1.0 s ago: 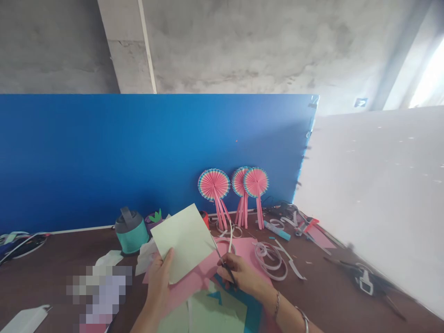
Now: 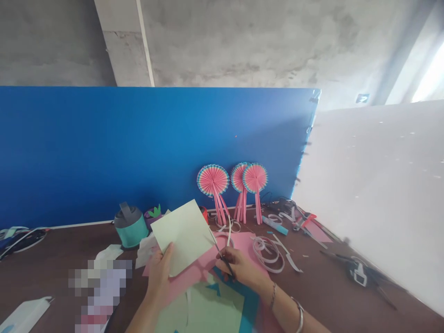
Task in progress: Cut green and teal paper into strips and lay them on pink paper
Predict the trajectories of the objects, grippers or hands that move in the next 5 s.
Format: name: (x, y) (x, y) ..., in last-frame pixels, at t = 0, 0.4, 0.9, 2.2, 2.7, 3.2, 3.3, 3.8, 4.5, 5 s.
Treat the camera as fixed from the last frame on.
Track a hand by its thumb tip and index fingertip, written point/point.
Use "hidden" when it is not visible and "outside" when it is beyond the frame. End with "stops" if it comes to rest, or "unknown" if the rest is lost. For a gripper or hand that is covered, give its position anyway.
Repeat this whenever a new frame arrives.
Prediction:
light green paper sheet: (183, 237) (183, 237) (183, 236) (183, 237) (184, 238) (184, 237) (185, 238) (191, 240) stops
left hand: (176, 241)/(177, 239) (176, 240)/(177, 240) (177, 240)/(176, 239) (175, 240)/(176, 238) (179, 240)/(180, 242) (177, 241)/(178, 239) (177, 241)/(178, 239) (183, 242)/(183, 241) (185, 243)/(185, 243) (185, 244)/(185, 245)

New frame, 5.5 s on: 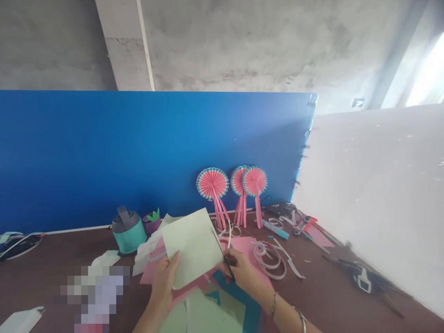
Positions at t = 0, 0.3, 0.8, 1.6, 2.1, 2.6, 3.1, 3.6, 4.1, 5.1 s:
light green paper sheet: (192, 247) (192, 247) (192, 245) (199, 252) (201, 253) (201, 253) (201, 254) (202, 254) (205, 259) (207, 261)
left hand: (183, 251)/(184, 249) (182, 251)/(185, 248) (183, 251)/(184, 249) (190, 253)/(189, 253) (192, 254)/(191, 254) (192, 255)/(191, 255) (192, 255)/(192, 255) (192, 255)/(193, 255) (195, 258)/(195, 257) (197, 259)/(197, 259)
right hand: (216, 268)/(223, 266) (216, 267)/(223, 266) (215, 268)/(219, 263) (225, 267)/(219, 260) (222, 263)/(219, 258) (222, 263)/(217, 258) (225, 266)/(219, 258) (224, 264)/(222, 259) (226, 261)/(221, 254) (228, 259)/(222, 252)

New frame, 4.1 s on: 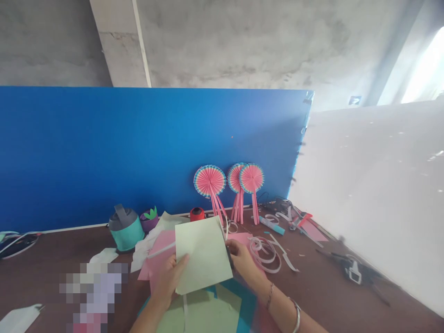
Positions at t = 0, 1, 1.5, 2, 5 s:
light green paper sheet: (202, 254) (204, 256) (179, 240) hidden (178, 240)
black-handled scissors: (229, 253) (230, 253) (223, 250) (222, 248) (218, 258)
left hand: (193, 253)/(192, 253) (194, 255)/(195, 254) (173, 244)/(175, 242) unknown
right hand: (223, 256)/(218, 250) (225, 254)/(219, 247) (215, 256)/(219, 260) (217, 249)/(214, 249) (210, 266)/(212, 266)

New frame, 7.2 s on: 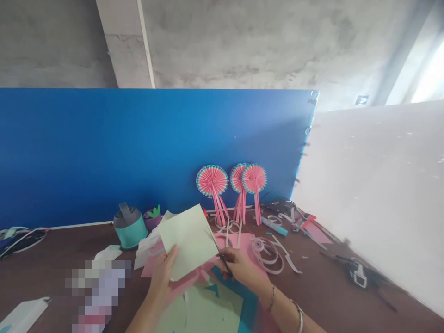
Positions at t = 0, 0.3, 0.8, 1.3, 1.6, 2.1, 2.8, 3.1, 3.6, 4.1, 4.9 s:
light green paper sheet: (188, 241) (190, 243) (190, 243) (190, 243) (190, 243) (190, 243) (196, 246) (197, 247) stops
left hand: (183, 244)/(184, 240) (183, 246)/(186, 243) (183, 245)/(185, 243) (183, 246)/(185, 243) (183, 245)/(185, 243) (183, 245)/(184, 244) (187, 248)/(189, 247) unknown
right hand: (215, 261)/(214, 260) (214, 263)/(214, 262) (215, 264)/(214, 262) (217, 264)/(215, 262) (216, 265)/(214, 262) (214, 262)/(217, 263) (224, 266)/(215, 258) (225, 267)/(215, 259) (223, 261)/(213, 256) (223, 262)/(215, 257) unknown

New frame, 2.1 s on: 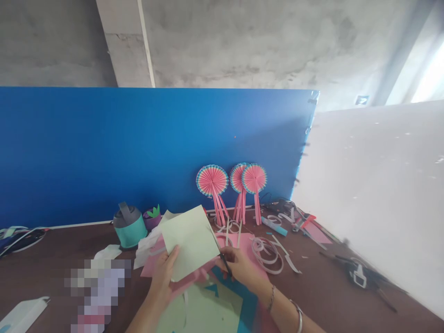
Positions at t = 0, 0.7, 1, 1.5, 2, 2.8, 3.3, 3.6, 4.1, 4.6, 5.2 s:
light green paper sheet: (190, 242) (195, 246) (197, 247) (198, 248) (199, 249) (199, 249) (200, 251) (201, 251) (204, 254) stops
black-handled scissors: (222, 254) (224, 255) (225, 255) (226, 254) (227, 254) (227, 254) (228, 255) stops
right hand: (214, 262)/(216, 263) (224, 266)/(215, 258) (224, 267)/(214, 259) (222, 261)/(213, 256) (223, 262)/(214, 257) unknown

